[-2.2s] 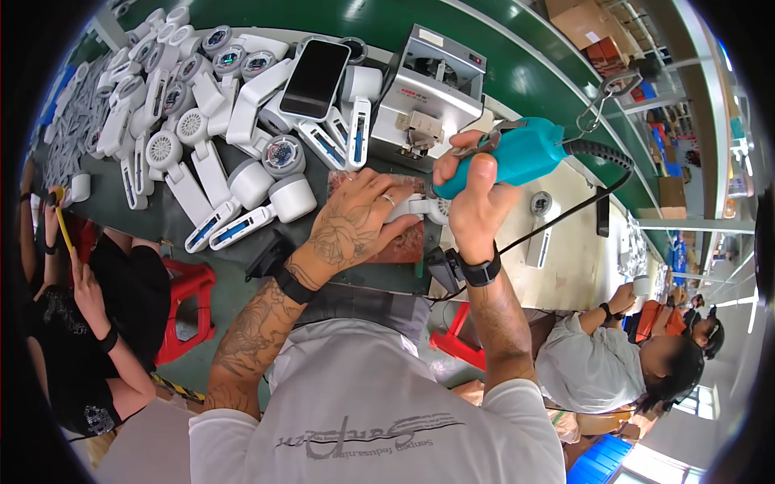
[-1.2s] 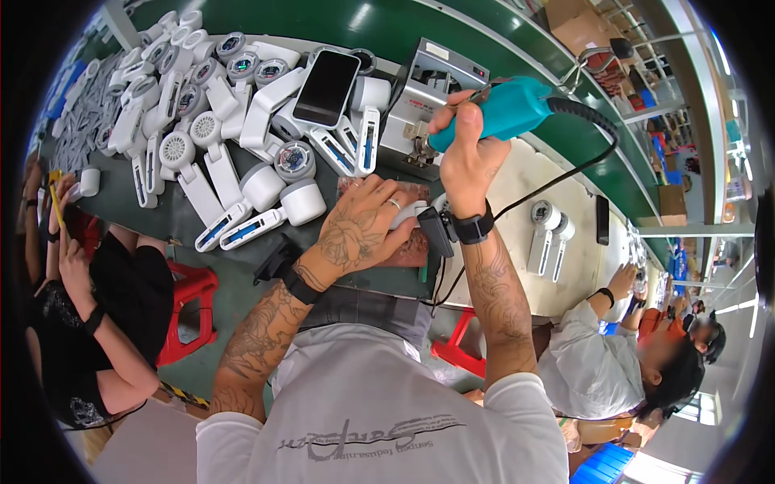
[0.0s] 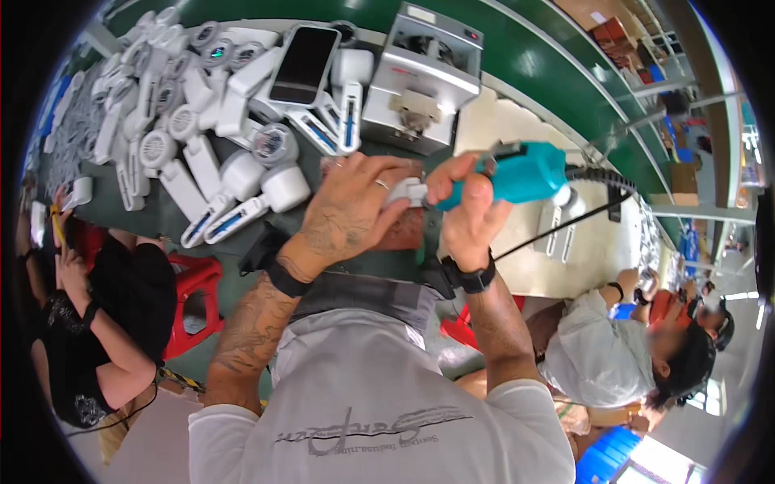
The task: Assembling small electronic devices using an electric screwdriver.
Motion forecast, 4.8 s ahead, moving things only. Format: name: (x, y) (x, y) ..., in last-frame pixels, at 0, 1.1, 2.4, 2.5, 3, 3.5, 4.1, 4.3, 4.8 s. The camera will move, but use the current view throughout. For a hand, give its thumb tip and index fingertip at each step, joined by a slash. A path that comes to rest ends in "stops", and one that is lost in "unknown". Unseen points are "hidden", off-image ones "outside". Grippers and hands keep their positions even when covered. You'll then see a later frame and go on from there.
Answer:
teal electric screwdriver: (511, 175) (519, 287) (533, 193) (527, 186) (523, 188) (519, 186) (496, 80) (491, 84) (527, 142)
white handheld fan: (549, 223) (549, 223) (417, 210) (414, 210) (413, 212) (413, 208) (410, 204) (413, 198) (429, 197)
left hand: (406, 207)/(412, 177) (422, 106)/(412, 75) (414, 223)/(420, 194) (411, 223)/(418, 193) (409, 222)/(401, 205) (417, 218)/(414, 195) (416, 215)/(422, 179) (410, 212)/(418, 176) (422, 212)/(420, 177)
right hand: (478, 184)/(458, 174) (484, 302)/(483, 262) (519, 219)/(473, 155) (518, 211)/(472, 152) (505, 210)/(460, 156) (501, 211)/(455, 156) (460, 75)/(445, 72) (459, 81)/(440, 83) (503, 140)/(471, 128)

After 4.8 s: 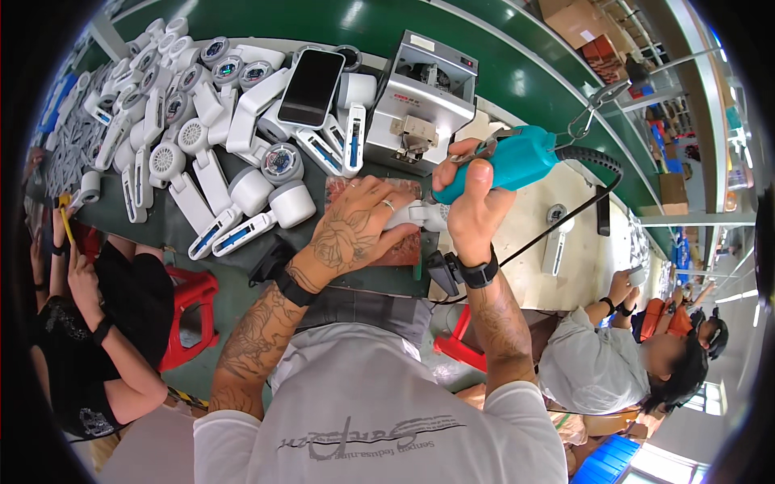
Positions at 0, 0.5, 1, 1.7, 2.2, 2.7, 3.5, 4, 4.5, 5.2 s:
teal electric screwdriver: (509, 161) (504, 175) (479, 103) (511, 195) (499, 194) (546, 276) (536, 326) (546, 297) (527, 215) (513, 202)
white handheld fan: (419, 215) (412, 229) (397, 218) (409, 217) (413, 216) (234, 171) hidden hidden hidden hidden
white handheld fan: (556, 234) (556, 234) (556, 234) (556, 234) (556, 234) (556, 234) (492, 189) (473, 214) (418, 228) (413, 231)
left hand: (412, 230)/(410, 197) (415, 234)/(412, 203) (400, 225)/(410, 197) (398, 225)/(405, 199) (402, 227)/(406, 198) (250, 198)/(242, 168) (517, 228)/(508, 195) (439, 226)/(454, 196) (406, 237)/(413, 215) (410, 241)/(403, 223)
right hand: (486, 160)/(456, 149) (481, 173)/(453, 175) (445, 99)/(434, 99) (480, 197)/(461, 174) (464, 202)/(445, 191) (562, 294)/(519, 244) (522, 348)/(491, 291) (534, 319)/(499, 266) (515, 238)/(468, 180) (488, 218)/(455, 172)

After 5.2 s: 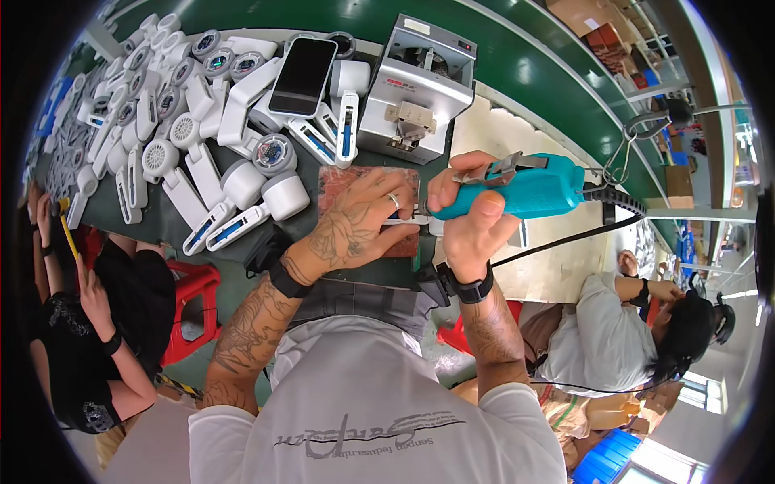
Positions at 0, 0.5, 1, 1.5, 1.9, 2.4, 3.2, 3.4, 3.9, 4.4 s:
teal electric screwdriver: (518, 189) (518, 196) (530, 155) (479, 81) (478, 84) (516, 136) (494, 145) (499, 125) (480, 96) (518, 176)
white handheld fan: (414, 219) (415, 218) (419, 220) (398, 211) (397, 204) (417, 204) (411, 206) stops
left hand: (411, 230)/(404, 210) (410, 230)/(401, 212) (406, 222)/(406, 207) (408, 223)/(407, 188) (403, 222)/(407, 185) (409, 220)/(411, 184) (411, 220)/(399, 192) (405, 216)/(401, 189) (398, 210)/(409, 183) (399, 210)/(405, 186)
right hand: (492, 206)/(457, 158) (492, 212)/(455, 165) (506, 163)/(463, 125) (437, 81)/(421, 84) (436, 86)/(424, 77) (475, 132)/(458, 127) (461, 143)/(442, 149) (461, 119)/(444, 120) (446, 93)/(429, 95) (496, 175)/(466, 157)

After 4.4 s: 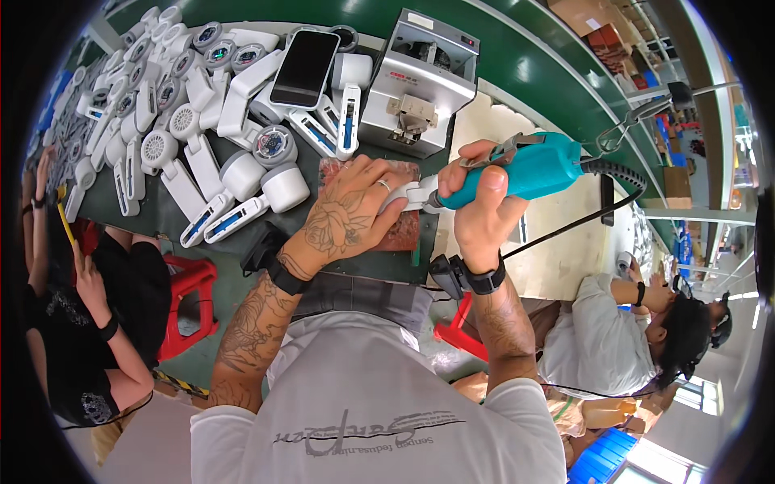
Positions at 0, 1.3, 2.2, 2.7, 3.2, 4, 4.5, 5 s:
teal electric screwdriver: (521, 171) (511, 269) (547, 278) (524, 190) (507, 178) (509, 180) (504, 165) (483, 74)
white handheld fan: (519, 225) (519, 225) (494, 198) (409, 207) (404, 211) (408, 215) (404, 207) (396, 197)
left hand: (400, 203)/(406, 180) (187, 81)/(183, 66) (469, 213)/(462, 194) (398, 220)/(399, 197) (402, 218)/(402, 192) (400, 224)/(393, 203) (405, 216)/(404, 192) (400, 212)/(405, 179)
right hand: (499, 169)/(468, 151) (493, 289)/(469, 236) (535, 292)/(515, 246) (512, 214)/(458, 157) (481, 201)/(444, 148) (489, 207)/(440, 152) (487, 187)/(441, 138) (453, 69)/(431, 71)

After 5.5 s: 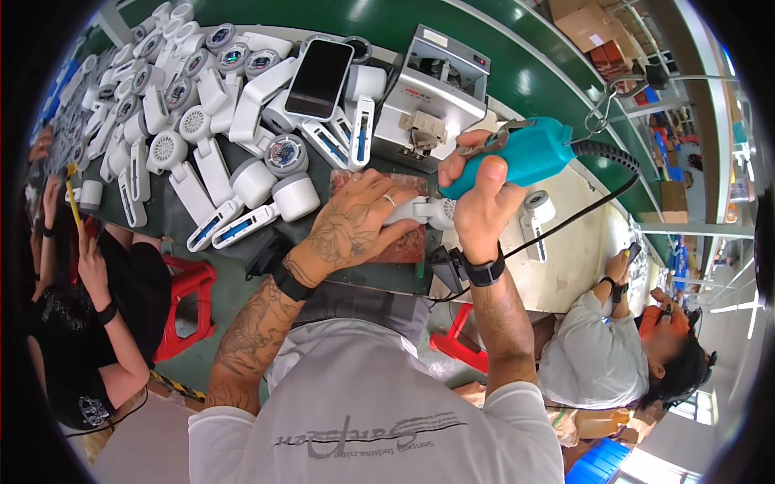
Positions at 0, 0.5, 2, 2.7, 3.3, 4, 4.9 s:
teal electric screwdriver: (518, 155) (507, 161) (521, 188) (508, 182) (534, 280) (530, 313) (548, 230)
white handheld fan: (535, 220) (535, 220) (535, 220) (535, 220) (535, 220) (531, 208) (435, 218)
left hand: (410, 225)/(413, 193) (411, 227)/(403, 197) (407, 221)/(408, 194) (405, 222)/(410, 193) (127, 127)/(115, 112) (528, 236)/(528, 214) (420, 230)/(421, 213)
right hand: (489, 155)/(463, 140) (483, 166)/(457, 156) (490, 194)/(481, 167) (481, 192)/(456, 180) (491, 275)/(499, 261) (516, 329)/(501, 287) (541, 247)/(498, 194)

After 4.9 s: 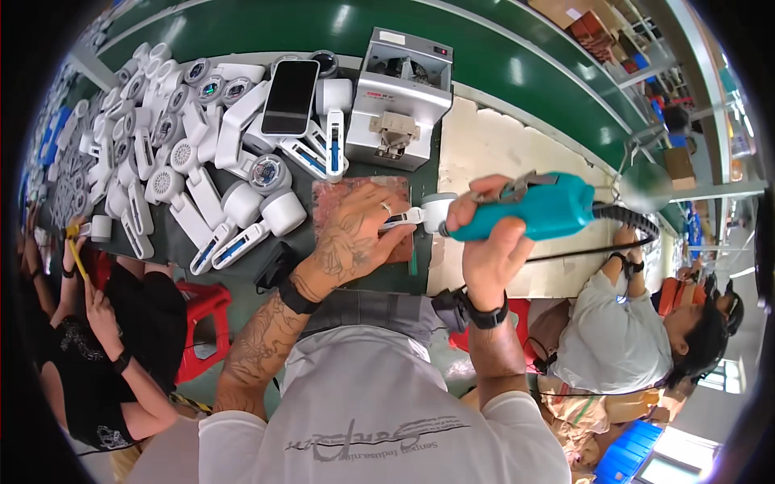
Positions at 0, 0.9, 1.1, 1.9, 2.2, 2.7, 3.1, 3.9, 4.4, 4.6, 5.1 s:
teal electric screwdriver: (527, 208) (484, 120) (497, 136) (485, 113) (497, 141) (478, 141) (480, 110) (504, 166) (488, 172) (460, 166) (537, 311)
white handheld fan: (420, 214) (408, 207) (411, 206) (410, 205) (411, 206) (409, 205) (408, 203) (409, 205) (405, 207) (400, 211) (346, 182)
left hand: (407, 227)/(405, 210) (404, 226)/(405, 187) (406, 226)/(405, 190) (401, 225)/(404, 189) (405, 226)/(399, 194) (405, 226)/(396, 196) (400, 226)/(401, 188) (399, 227)/(405, 188) (393, 223)/(398, 188) (391, 223)/(392, 183) (344, 215)/(322, 176)
right hand: (515, 226)/(473, 180) (450, 116)/(429, 113) (465, 134)/(447, 126) (448, 111)/(425, 110) (462, 144)/(445, 134) (451, 147)/(432, 149) (438, 103)/(422, 110) (470, 165)/(450, 150) (433, 186)/(426, 183) (427, 182)/(427, 172) (520, 320)/(502, 266)

